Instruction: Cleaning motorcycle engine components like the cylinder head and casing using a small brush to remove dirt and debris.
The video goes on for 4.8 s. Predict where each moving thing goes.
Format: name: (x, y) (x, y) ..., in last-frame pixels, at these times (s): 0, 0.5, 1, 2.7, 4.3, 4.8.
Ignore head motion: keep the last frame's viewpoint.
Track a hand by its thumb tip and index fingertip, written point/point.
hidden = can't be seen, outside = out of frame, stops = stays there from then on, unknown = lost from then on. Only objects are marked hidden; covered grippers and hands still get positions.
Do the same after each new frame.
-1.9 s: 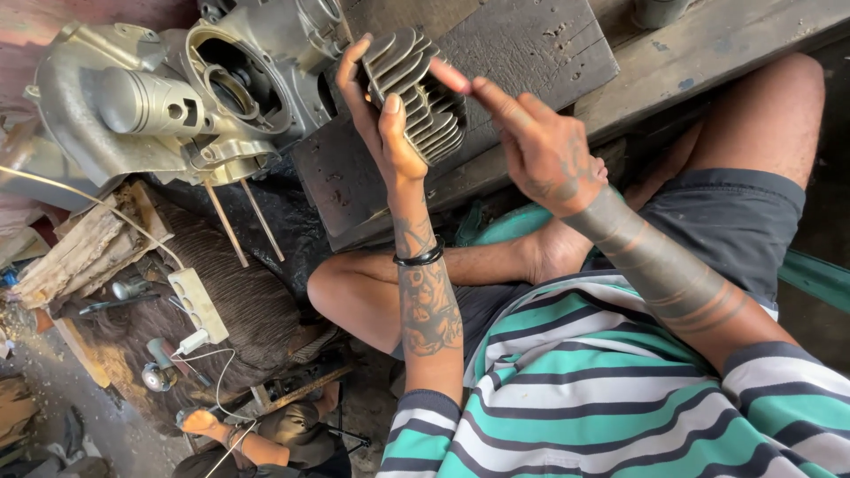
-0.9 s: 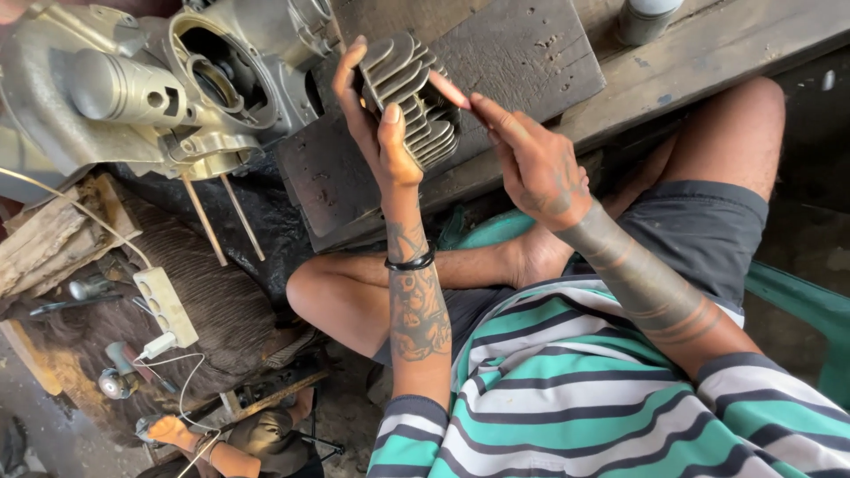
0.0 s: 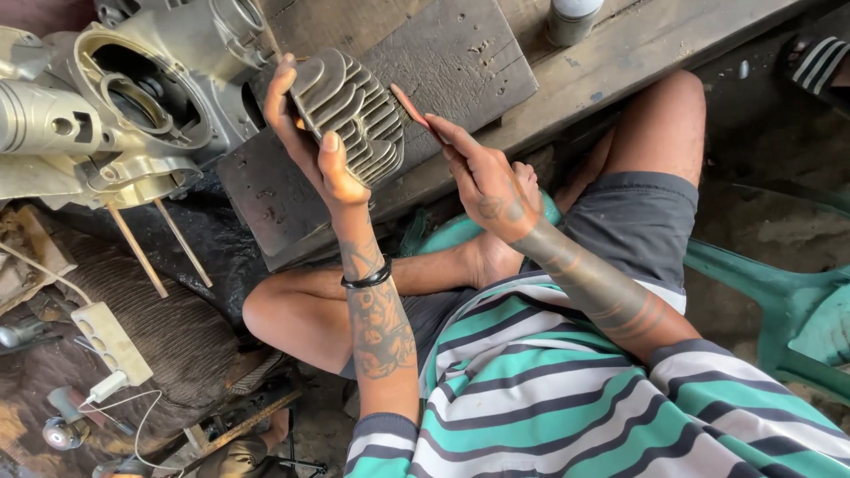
small red-handled brush: (420, 117) (417, 129) (423, 140) hidden (442, 105) (458, 81)
left hand: (328, 135)/(291, 73) (329, 139)/(292, 77) (334, 145)/(296, 84) (339, 188)/(312, 182) unknown
right hand: (445, 151)/(431, 117) (439, 166)/(426, 130) (447, 180)/(433, 138) (450, 144)/(429, 123) (467, 131)/(458, 125) (484, 72)/(488, 80)

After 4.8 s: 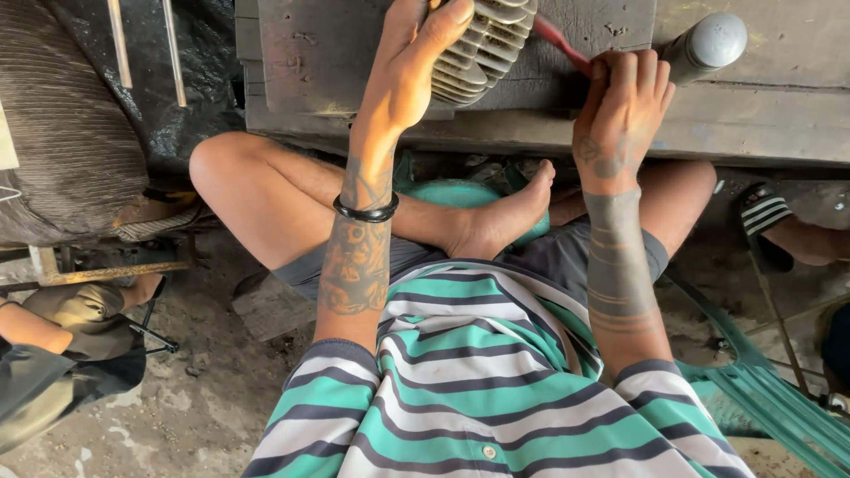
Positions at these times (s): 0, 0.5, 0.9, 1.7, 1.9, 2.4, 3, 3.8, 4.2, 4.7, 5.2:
finned metal cylinder head: hidden (462, 43) (450, 45) (467, 23) (474, 25) (453, 48) (460, 57) (463, 56) (475, 61) (472, 69) (462, 56)
small red-handled brush: (572, 53) (529, 74) (593, 2) hidden hidden hidden outside (574, 3) stops
right hand: (604, 62)/(599, 71) (555, 89)/(552, 103) (615, 4)/(616, 12) outside outside/(642, 4) outside/(627, 17) outside/(622, 21) outside/(616, 29) outside/(578, 5) outside/(613, 29) outside/(600, 22)

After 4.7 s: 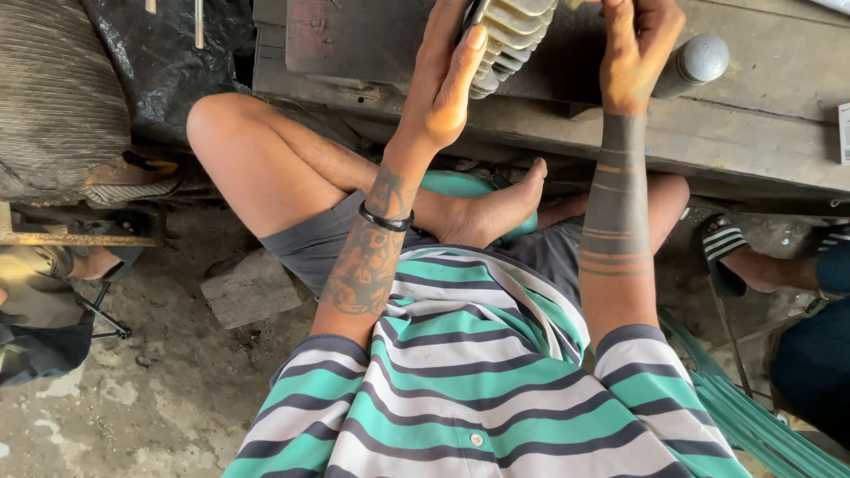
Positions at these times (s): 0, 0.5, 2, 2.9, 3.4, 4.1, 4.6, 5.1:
finned metal cylinder head: (510, 32) (505, 15) hidden (515, 16) (562, 28) (540, 23) (528, 1) outside
small red-handled brush: (589, 0) (587, 3) (574, 20) (607, 25) (690, 29) (645, 30) (621, 59) (572, 46)
left hand: (474, 37)/outside (475, 42)/outside outside/(502, 9) (485, 57)/outside (539, 74)/(589, 35) (439, 43)/outside (510, 12)/outside outside
right hand: outside/(622, 31) outside/(611, 24) (590, 1)/(578, 36) (604, 38)/(612, 43) (667, 12)/(666, 23) (635, 17)/(642, 45) (602, 53)/(616, 36) (564, 60)/(586, 26)

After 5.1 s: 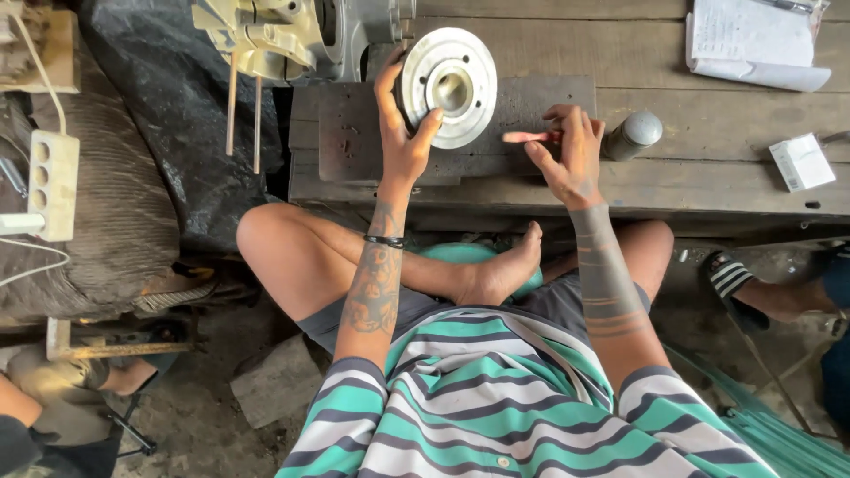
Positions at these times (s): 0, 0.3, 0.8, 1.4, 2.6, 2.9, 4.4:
small red-handled brush: (539, 137) (517, 115) (512, 110) (492, 131) (513, 97) (514, 96) (507, 119)
left hand: (436, 111)/(405, 67) (418, 102)/(396, 83) (402, 87)/(400, 56) (411, 91)/(400, 56) (440, 114)/(404, 55) (435, 115)/(407, 55) (428, 110)/(414, 62)
right hand: (535, 147)/(547, 122) (514, 122)/(514, 131) (515, 114)/(511, 107) (502, 122)/(502, 115) (519, 106)/(516, 99) (518, 109)/(519, 101) (513, 119)/(518, 115)

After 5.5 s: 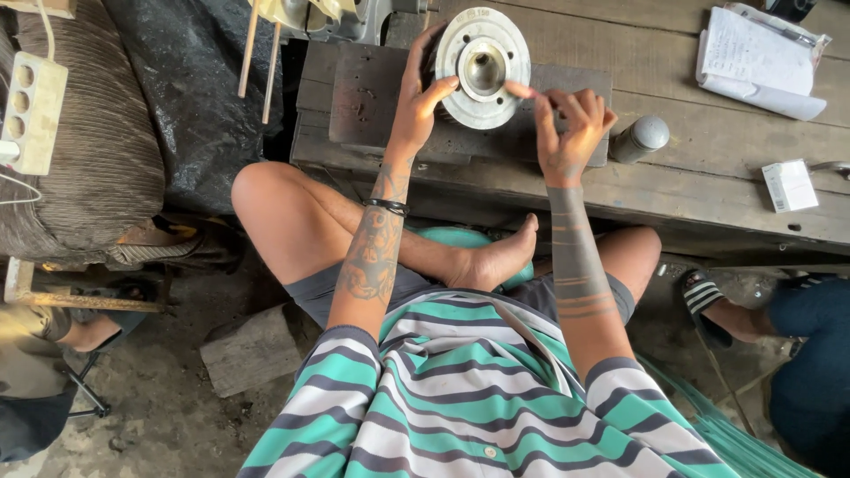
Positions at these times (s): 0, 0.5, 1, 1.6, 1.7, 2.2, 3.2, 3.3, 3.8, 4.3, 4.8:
right hand: (536, 98)/(536, 102) (541, 96)/(538, 97) (538, 99)/(537, 100) (542, 96)/(539, 98) (537, 101)/(535, 101) (543, 97)/(555, 107) (539, 101)/(550, 112) stops

